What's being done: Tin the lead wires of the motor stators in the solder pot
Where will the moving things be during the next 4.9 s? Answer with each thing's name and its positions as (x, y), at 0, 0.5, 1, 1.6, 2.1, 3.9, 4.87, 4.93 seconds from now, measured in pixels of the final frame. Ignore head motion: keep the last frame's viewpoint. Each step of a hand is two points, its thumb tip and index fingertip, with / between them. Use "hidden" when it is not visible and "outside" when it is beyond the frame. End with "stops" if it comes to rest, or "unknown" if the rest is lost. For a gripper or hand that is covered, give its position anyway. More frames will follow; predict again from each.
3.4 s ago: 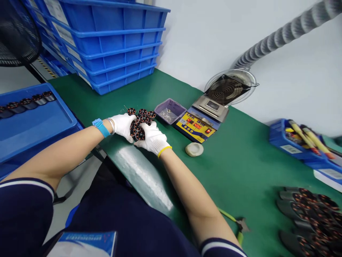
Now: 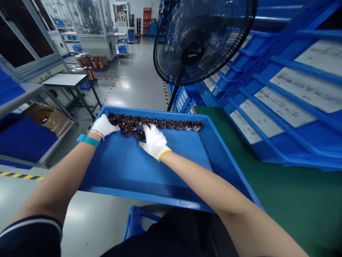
large bunch of stators: (128, 126) (128, 127) (123, 127) (119, 124) (119, 124) hidden (123, 123) (123, 123)
small bunch of stators: outside outside outside outside outside outside outside (315, 217)
left hand: (119, 129)/(109, 118) (122, 133)/(115, 123) (117, 131)/(112, 126) (121, 129)/(110, 114) (121, 132)/(112, 118) (284, 234)/(295, 203) outside (298, 202)/(291, 187)
right hand: (140, 144)/(143, 125) (135, 138)/(139, 126) (128, 141)/(129, 127) (121, 139)/(125, 125) (122, 138)/(127, 125) outside unknown

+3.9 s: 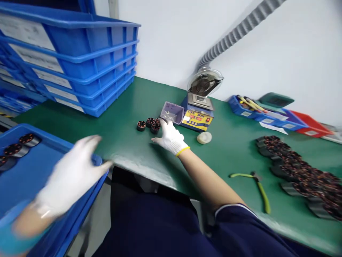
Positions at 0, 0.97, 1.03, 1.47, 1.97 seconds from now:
small bunch of stators: (150, 125) (124, 133) (101, 139) outside outside
left hand: (109, 157)/(101, 137) (114, 134)/(114, 127) (84, 145)/(83, 137) outside (10, 213)/(2, 215)

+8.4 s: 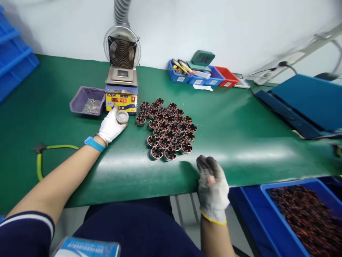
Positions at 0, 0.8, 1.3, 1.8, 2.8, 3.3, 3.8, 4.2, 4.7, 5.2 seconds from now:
copper-wound motor stator: (157, 153) (155, 153) (154, 154) (137, 154) (125, 147) (122, 151) (117, 156) (117, 152) (111, 138) (120, 142)
left hand: (125, 123)/(118, 107) (125, 122)/(116, 109) (125, 123)/(120, 111) (125, 124)/(118, 110) (111, 127)/(117, 134) unknown
right hand: (208, 175)/(209, 159) (152, 159)/(153, 147) (153, 157)/(149, 149) (136, 160)/(130, 152) (122, 151)/(116, 135) (119, 140)/(120, 131) (113, 145)/(114, 147) (114, 145)/(116, 147) (130, 149)/(130, 148) (117, 152)/(120, 130)

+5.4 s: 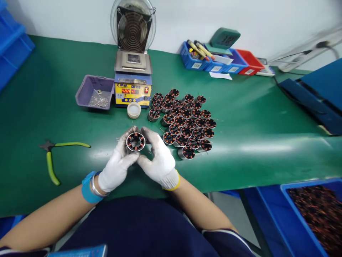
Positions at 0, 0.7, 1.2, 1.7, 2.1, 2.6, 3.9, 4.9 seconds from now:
copper-wound motor stator: (135, 143) (135, 155) (138, 157) (144, 152) (146, 112) (140, 114) (147, 97) (142, 29)
left hand: (138, 152)/(133, 131) (126, 143)/(120, 144) (129, 150)/(121, 154) (121, 130)/(117, 138) (130, 135)/(129, 139) (131, 139)/(132, 141) (136, 126)/(122, 108) (136, 116)/(127, 107)
right hand: (139, 153)/(139, 129) (139, 160)/(131, 145) (143, 161)/(134, 146) (148, 158)/(140, 141) (149, 122)/(143, 106) (139, 120)/(141, 112) (145, 106)/(143, 92) (139, 47)/(140, 38)

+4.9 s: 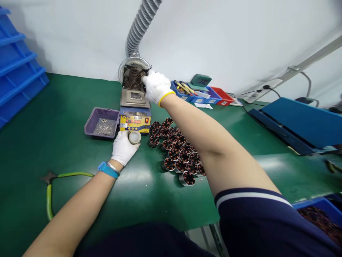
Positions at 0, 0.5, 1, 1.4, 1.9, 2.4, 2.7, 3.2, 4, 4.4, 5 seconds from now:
copper-wound motor stator: (145, 80) (137, 88) (138, 149) (79, 169) (64, 161) stops
copper-wound motor stator: (154, 141) (154, 141) (153, 141) (153, 140) (141, 154) (124, 172) (131, 180) (136, 180) (135, 175) (132, 169) (142, 166)
left hand: (137, 143)/(130, 134) (141, 141)/(130, 132) (146, 154)/(137, 145) (92, 169)/(81, 164) (103, 162)/(104, 157) (123, 156)/(132, 169) (128, 161)/(133, 171) (135, 167)/(136, 179) (119, 158)/(124, 166) (132, 170)/(134, 162) (125, 167)/(123, 178)
right hand: (142, 91)/(143, 84) (135, 86)/(139, 85) (138, 156)/(139, 139) (156, 152)/(154, 132) (145, 162)/(138, 148) (153, 183)/(149, 178) (133, 166)/(131, 165) (133, 167)/(133, 170) (135, 177)/(133, 181) (158, 171)/(157, 158) (144, 173)/(140, 158)

